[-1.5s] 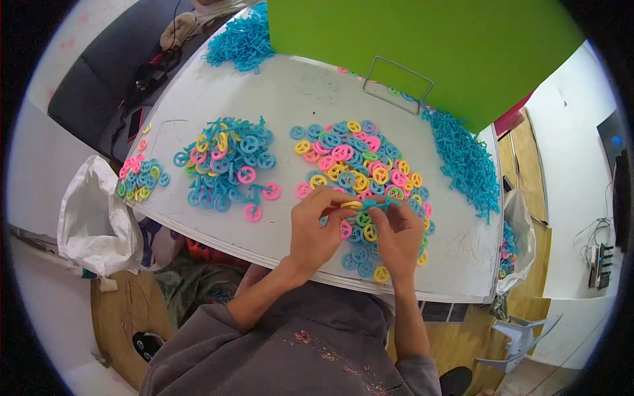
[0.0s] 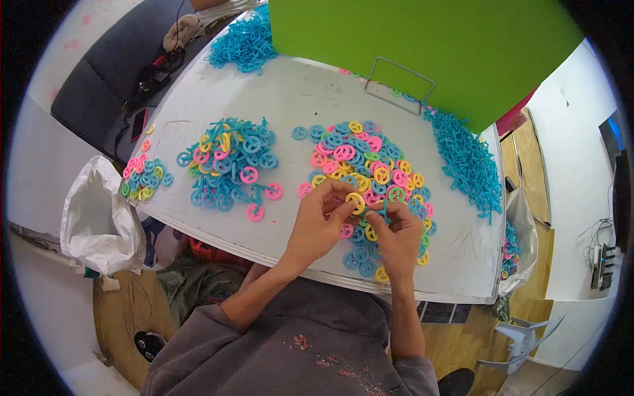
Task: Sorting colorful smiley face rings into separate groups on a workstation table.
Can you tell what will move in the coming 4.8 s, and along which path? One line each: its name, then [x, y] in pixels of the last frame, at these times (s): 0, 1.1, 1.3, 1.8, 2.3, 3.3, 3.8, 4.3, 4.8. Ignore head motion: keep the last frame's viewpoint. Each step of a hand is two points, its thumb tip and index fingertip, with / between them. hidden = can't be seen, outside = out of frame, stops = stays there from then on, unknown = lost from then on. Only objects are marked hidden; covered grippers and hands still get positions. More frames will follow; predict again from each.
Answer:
teal toy bicycle frame: [381, 209] [372, 203] [371, 204] [369, 207] [364, 203] hidden hidden hidden hidden
yellow plastic wheel: [371, 233] [369, 231] [370, 230] [354, 234] hidden hidden hidden hidden hidden
yellow plastic wheel: [355, 203] [355, 195] [359, 196] [355, 197] [352, 198] [193, 132] hidden hidden hidden
teal toy bicycle frame: hidden hidden hidden hidden hidden hidden [439, 163] [367, 199] [393, 196]
blue plastic wheel: [300, 134] [300, 134] [300, 134] [300, 134] [300, 134] [300, 134] [300, 134] [300, 134] [314, 152]
left hand: [352, 203]/[354, 193] [349, 199]/[353, 186] [353, 202]/[359, 184] [347, 198]/[355, 183] [345, 195]/[354, 191] [201, 118]/[200, 113] [236, 141]/[234, 122] [344, 189]/[348, 182] [296, 134]/[298, 127]
right hand: [367, 214]/[372, 206] [371, 205]/[376, 194] [377, 206]/[379, 195] [365, 207]/[371, 207] [368, 207]/[375, 198] [448, 140]/[456, 132] [443, 157]/[436, 158] [367, 214]/[368, 193] [384, 204]/[388, 197]

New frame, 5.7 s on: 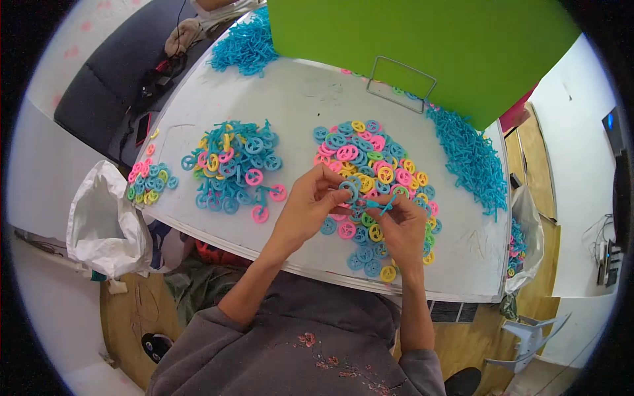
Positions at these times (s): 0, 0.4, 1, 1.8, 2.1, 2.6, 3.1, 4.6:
teal toy bicycle frame: [379, 205] [377, 205] [382, 204] [378, 188] [385, 195] [390, 195] [387, 206] [392, 201]
blue plastic wheel: [348, 192] [351, 196] [361, 201] [362, 191] [372, 204] [389, 226] hidden hidden
blue plastic wheel: [321, 134] [321, 134] [321, 134] [321, 134] [321, 134] [320, 128] [363, 201] [376, 196]
left hand: [346, 193]/[344, 185] [349, 199]/[349, 190] [343, 193]/[353, 190] [353, 199]/[353, 186] [360, 201]/[365, 185] [318, 131]/[315, 120] [362, 197]/[364, 194] [369, 197]/[373, 187]
right hand: [371, 210]/[371, 200] [370, 212]/[371, 205] [373, 205]/[377, 214] [374, 202]/[389, 181] [390, 189]/[391, 168] [397, 192]/[386, 184] [375, 209]/[386, 188] [385, 202]/[386, 197]

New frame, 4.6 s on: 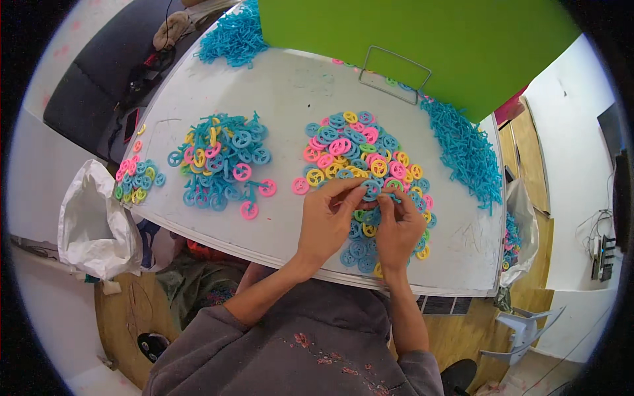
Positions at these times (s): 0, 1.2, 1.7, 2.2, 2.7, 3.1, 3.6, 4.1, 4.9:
teal toy bicycle frame: [386, 195] [376, 205] [373, 203] [323, 187] [232, 100] [248, 114] stops
blue plastic wheel: hidden [387, 221] [389, 221] [332, 202] [241, 112] hidden hidden hidden hidden
blue plastic wheel: [369, 190] [358, 202] [357, 201] [306, 181] [214, 102] hidden hidden hidden hidden
teal toy bicycle frame: hidden hidden hidden hidden hidden [459, 176] [390, 203] [352, 214] [356, 225]
pink plastic wheel: [299, 186] [299, 186] [299, 186] [299, 186] [299, 186] [299, 186] [302, 185] [331, 209] [334, 214]
left hand: [363, 191]/[366, 181] [352, 203]/[352, 189] [352, 205]/[359, 188] [306, 187]/[313, 166] [214, 99]/[217, 96] [216, 98]/[218, 87] [302, 190]/[301, 177] [322, 202]/[328, 197] [332, 208]/[333, 210]
right hand: [379, 196]/[380, 191] [375, 207]/[376, 200] [372, 207]/[375, 197] [357, 219]/[357, 200] [471, 170]/[477, 164] [457, 178]/[462, 171] [387, 212]/[394, 197] [357, 220]/[355, 209] [362, 231]/[359, 218]

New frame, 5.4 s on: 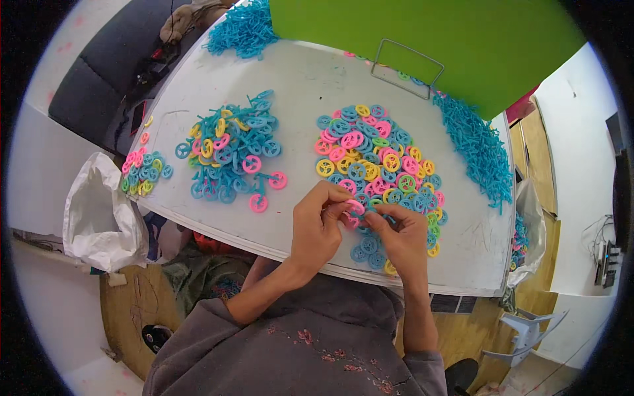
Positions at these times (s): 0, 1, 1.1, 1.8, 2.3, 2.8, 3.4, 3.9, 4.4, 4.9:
teal toy bicycle frame: [369, 215] [386, 210] [393, 206] [393, 227] [391, 218] [384, 213] [386, 205] [383, 210] [379, 224] [376, 214]
pink plastic wheel: [354, 207] [377, 236] [379, 239] hidden hidden [372, 231] [367, 232] [371, 225] hidden hidden
pink plastic wheel: hidden hidden hidden [366, 217] [365, 214] [366, 205] [366, 201] [366, 205] [353, 216] [358, 206]
left hand: [340, 200]/[348, 201] [363, 226]/[373, 222] [375, 233]/[385, 226] [369, 218]/[370, 211] [368, 213]/[365, 203] [364, 203]/[370, 193] [359, 199]/[364, 192] [359, 205]/[364, 201] [349, 215]/[351, 202] [351, 210]/[360, 191]
right hand: [366, 216]/[369, 209] [378, 217]/[390, 195] [400, 205]/[401, 190] [370, 231]/[386, 208] [375, 223]/[384, 216] [373, 211]/[383, 199] [375, 207]/[377, 206] [376, 212]/[379, 202] [366, 219]/[365, 210] [372, 214]/[374, 202]

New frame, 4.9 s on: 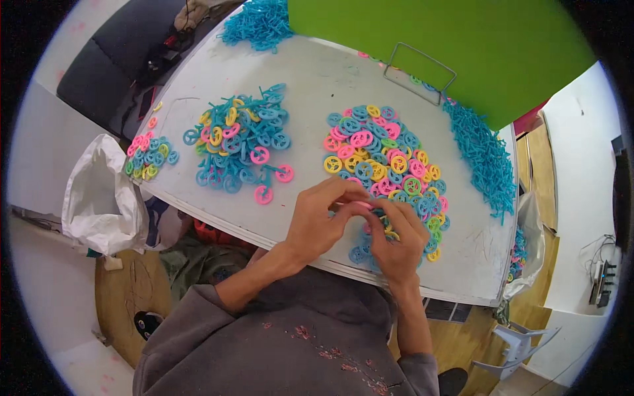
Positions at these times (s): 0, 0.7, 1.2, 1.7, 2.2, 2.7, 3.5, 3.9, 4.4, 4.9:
teal toy bicycle frame: [379, 215] [415, 203] [416, 202] [408, 213] [408, 199] [300, 162] hidden hidden hidden hidden
pink plastic wheel: hidden hidden hidden [403, 227] [394, 206] [312, 177] hidden hidden hidden hidden
pink plastic wheel: [363, 205] [309, 134] [141, 144] hidden hidden hidden hidden hidden hidden hidden
left hand: [355, 208]/[365, 190] [304, 140]/[303, 122] [136, 145]/[135, 143] [235, 185]/[231, 177] [324, 203]/[331, 196] [283, 160]/[285, 138] [321, 185]/[330, 169] [314, 196]/[323, 191] [318, 197]/[329, 191] [357, 211]/[357, 178]
right hand: [376, 214]/[379, 202] [404, 194]/[410, 180] [408, 200]/[413, 187] [481, 192]/[488, 180] [416, 207]/[423, 195] [421, 208]/[422, 195] [457, 187]/[459, 181] [463, 164]/[470, 157] [479, 154]/[481, 154] [482, 176]/[473, 179]

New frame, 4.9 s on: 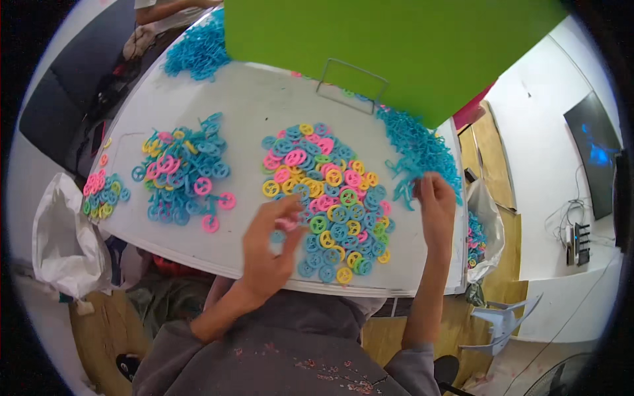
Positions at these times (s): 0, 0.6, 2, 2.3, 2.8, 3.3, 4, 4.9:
teal toy bicycle frame: [416, 184] [350, 243] [332, 237] [330, 239] [328, 235] [310, 241] [312, 227] [335, 247]
blue plastic wheel: [277, 237] hidden [310, 233] [311, 231] [311, 228] [299, 223] [289, 221] [318, 254]
left hand: [301, 226]/[296, 195] [300, 235]/[301, 218] [308, 235]/[314, 220] [305, 231]/[314, 215] [305, 221]/[318, 215] [291, 220]/[302, 209] [285, 219]/[289, 201] [312, 238]/[312, 220]
right hand: [424, 175]/[416, 179] [357, 239]/[355, 234] [322, 242]/[328, 231] [319, 241]/[327, 231] [328, 229]/[328, 220] [316, 218]/[309, 217] [308, 222]/[311, 220] [330, 251]/[326, 233]

